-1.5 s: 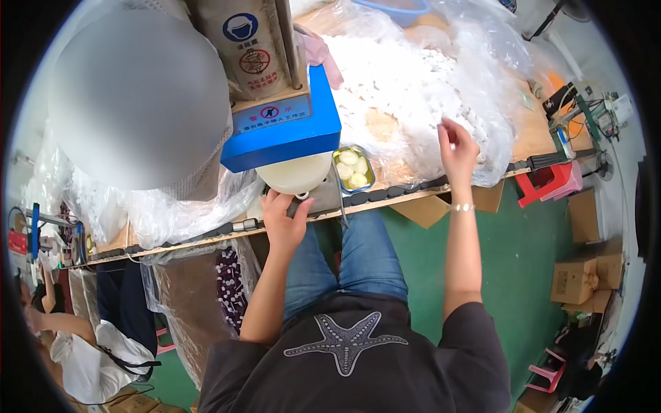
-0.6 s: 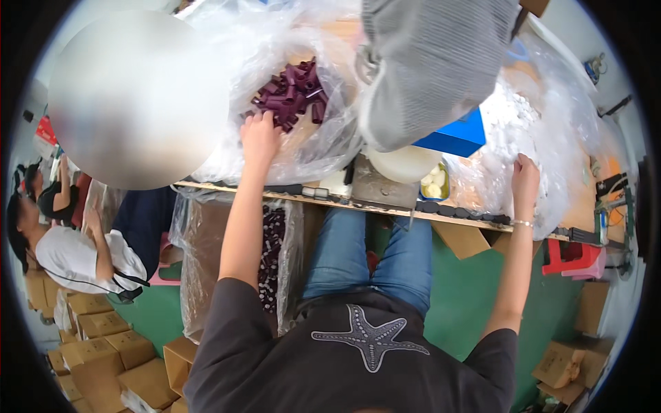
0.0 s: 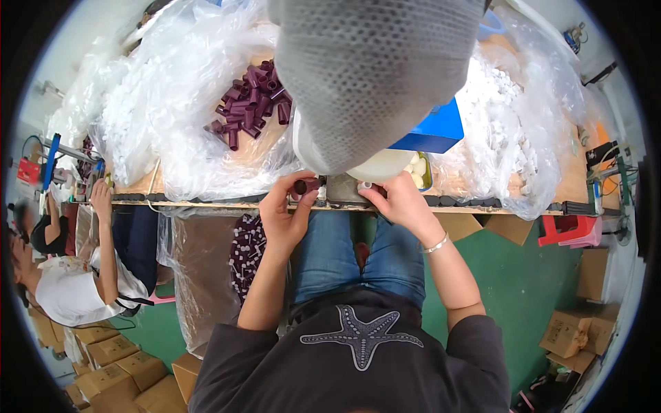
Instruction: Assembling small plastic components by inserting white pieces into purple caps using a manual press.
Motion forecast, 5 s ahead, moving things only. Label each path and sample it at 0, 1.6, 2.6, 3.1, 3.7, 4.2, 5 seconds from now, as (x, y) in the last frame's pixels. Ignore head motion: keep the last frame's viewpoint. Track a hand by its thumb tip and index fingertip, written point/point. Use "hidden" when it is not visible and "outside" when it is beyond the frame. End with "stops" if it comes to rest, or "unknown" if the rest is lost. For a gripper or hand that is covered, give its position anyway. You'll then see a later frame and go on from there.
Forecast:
purple cap: (305, 187) (354, 191) (347, 192) stops
white plastic insert: hidden hidden hidden (432, 167) (365, 185) (362, 183) (355, 183)
left hand: (312, 192)/(305, 173) (367, 194)/(364, 176) (362, 189)/(353, 175) (363, 190)/(357, 180) (365, 191)/(360, 177) (360, 189)/(361, 173) (361, 191)/(355, 170)
right hand: (363, 190)/(369, 185) (411, 228)/(413, 209) (515, 166)/(519, 163) (447, 171)/(444, 160) (376, 181)/(378, 166) (363, 191)/(367, 172) (519, 193)/(523, 188)

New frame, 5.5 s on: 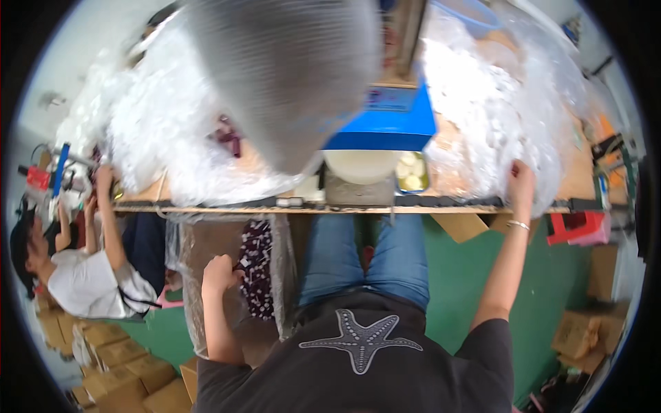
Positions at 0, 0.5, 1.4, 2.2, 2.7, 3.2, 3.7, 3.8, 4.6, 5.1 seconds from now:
purple cap: hidden (249, 125) (271, 167) (278, 170) (320, 187) (335, 191) (353, 191) (352, 190) (353, 190) (345, 192)
left hand: (242, 268)/(235, 263) (255, 130)/(245, 124) (274, 170)/(271, 161) (281, 178)/(275, 163) (320, 195)/(320, 175) (342, 195)/(339, 179) (365, 197)/(360, 184) (364, 197)/(360, 183) (363, 198)/(359, 186) (359, 195)/(357, 185)
right hand: (512, 169)/(512, 164) (516, 168)/(517, 162) (509, 155)/(514, 150) (367, 193)/(366, 185) (364, 197)/(365, 187) (401, 215)/(405, 194) (411, 226)/(414, 206) (410, 227)/(412, 208) (425, 222)/(426, 211) (524, 179)/(519, 171)

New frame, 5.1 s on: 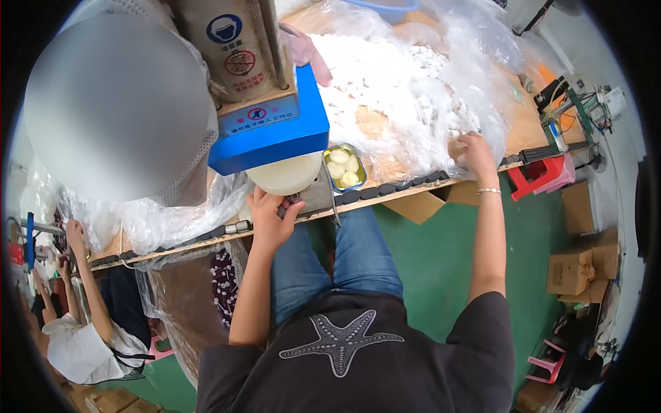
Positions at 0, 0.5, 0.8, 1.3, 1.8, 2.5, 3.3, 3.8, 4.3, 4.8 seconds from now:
purple cap: (286, 204) (288, 206) (290, 202) (289, 204) (290, 209) (269, 205) hidden hidden hidden hidden
purple cap: hidden hidden hidden hidden hidden hidden hidden (216, 195) (295, 201) (259, 198)
white plastic insert: hidden hidden (338, 161) (297, 196) (296, 196) hidden hidden hidden hidden hidden
white plastic insert: hidden hidden hidden hidden hidden hidden hidden (403, 181) (383, 196) (304, 196)
left hand: (300, 204)/(296, 195) (299, 206)/(297, 194) (302, 204)/(297, 194) (304, 204)/(298, 191) (302, 210)/(291, 193) (292, 197)/(283, 186) (188, 182)/(189, 174) (220, 201)/(212, 183) (297, 208)/(294, 195) (269, 205)/(254, 187)
right hand: (467, 145)/(460, 139) (421, 138)/(420, 134) (345, 170)/(345, 167) (307, 188)/(307, 181) (311, 215)/(313, 190) (364, 116)/(367, 113) (374, 123)/(369, 116) (398, 186)/(401, 175) (383, 200)/(381, 189) (311, 200)/(308, 191)

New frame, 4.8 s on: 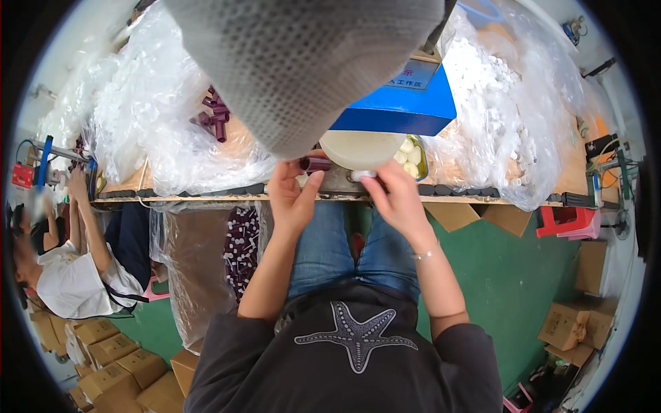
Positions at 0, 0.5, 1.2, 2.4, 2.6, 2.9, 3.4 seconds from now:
purple cap: (315, 164) (327, 169) (347, 178) (338, 179) stops
white plastic insert: hidden hidden hidden (515, 147) (412, 153) (406, 158) (352, 170)
left hand: (323, 175)/(312, 152) (333, 182)/(324, 156) (351, 185)/(350, 168) (352, 179)/(348, 166) stops
right hand: (369, 181)/(369, 172) (358, 182)/(362, 171) (396, 226)/(397, 210) (507, 153)/(509, 149) (421, 163)/(421, 158) (413, 159)/(412, 158) (363, 169)/(365, 157)

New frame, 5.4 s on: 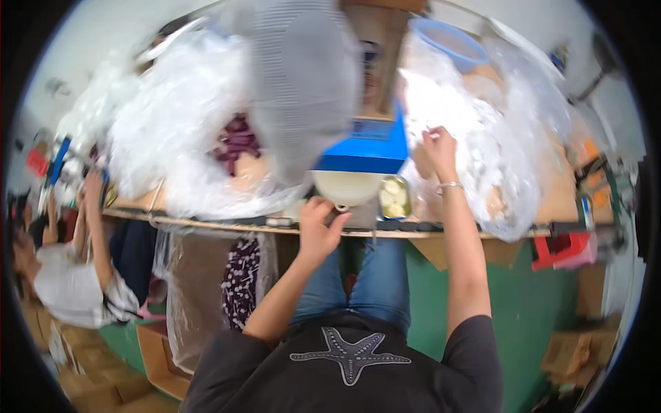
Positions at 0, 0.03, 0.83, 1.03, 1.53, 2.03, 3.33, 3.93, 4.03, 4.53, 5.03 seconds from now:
purple cap: hidden hidden hidden (240, 170) (303, 204) (343, 211) (332, 214) (335, 216) stops
left hand: (347, 215)/(341, 202) (345, 215)/(339, 201) (237, 165)/(231, 163) (243, 176)/(239, 165) (307, 213)/(304, 194) (346, 222)/(349, 201) (346, 215)/(341, 204) (346, 216)/(343, 204) (348, 217)/(344, 204) (351, 217)/(345, 203) (344, 225)/(335, 201)
right hand: (425, 131)/(431, 129) (421, 132)/(429, 130) (398, 175)/(398, 167) (352, 210)/(353, 207) (359, 226)/(364, 210) (387, 252)/(386, 238) (494, 188)/(493, 175) (407, 199)/(408, 197) (405, 200)/(405, 197) (357, 206)/(359, 192) (363, 224)/(370, 200)

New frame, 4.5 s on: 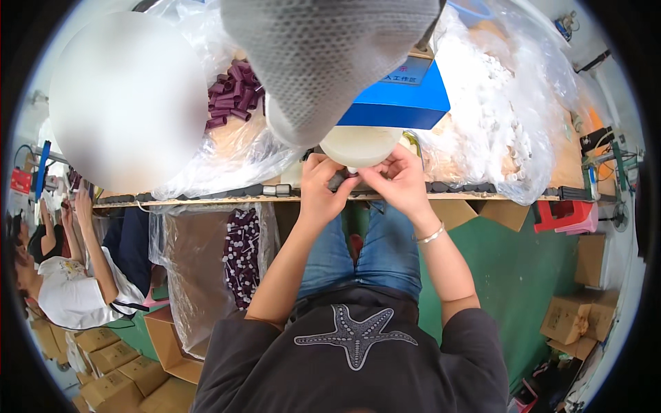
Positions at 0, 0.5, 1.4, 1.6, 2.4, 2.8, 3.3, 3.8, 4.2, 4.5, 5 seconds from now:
purple cap: (340, 180) (343, 177) (291, 203) hidden hidden hidden hidden hidden hidden hidden hidden
purple cap: hidden hidden hidden hidden (240, 141) (249, 135) (232, 234) (216, 235) hidden hidden hidden
white plastic insert: (352, 169) (352, 169) (304, 186) hidden hidden hidden hidden hidden hidden hidden hidden
plastic-lined cardboard box of purple caps: (212, 271) (212, 271) (212, 271) (212, 271) (212, 271) (212, 271) (212, 271) (212, 271) (212, 271) (226, 285) (228, 280)
left hand: (357, 179)/(349, 164) (349, 188)/(339, 163) (298, 206)/(292, 196) (227, 261)/(219, 257) (247, 145)/(245, 128) (239, 140)/(237, 127) (236, 233)/(221, 226) (223, 234)/(210, 229) (198, 281)/(191, 284) (220, 340)/(219, 349) (236, 330)/(231, 328)
right hand: (365, 167)/(366, 151) (372, 187)/(378, 159) (418, 103)/(421, 105) (422, 103)/(429, 104) (346, 178)/(347, 169) (341, 172)/(343, 165) (361, 155)/(364, 133) (361, 151)/(368, 134) (362, 155)/(367, 136) stops

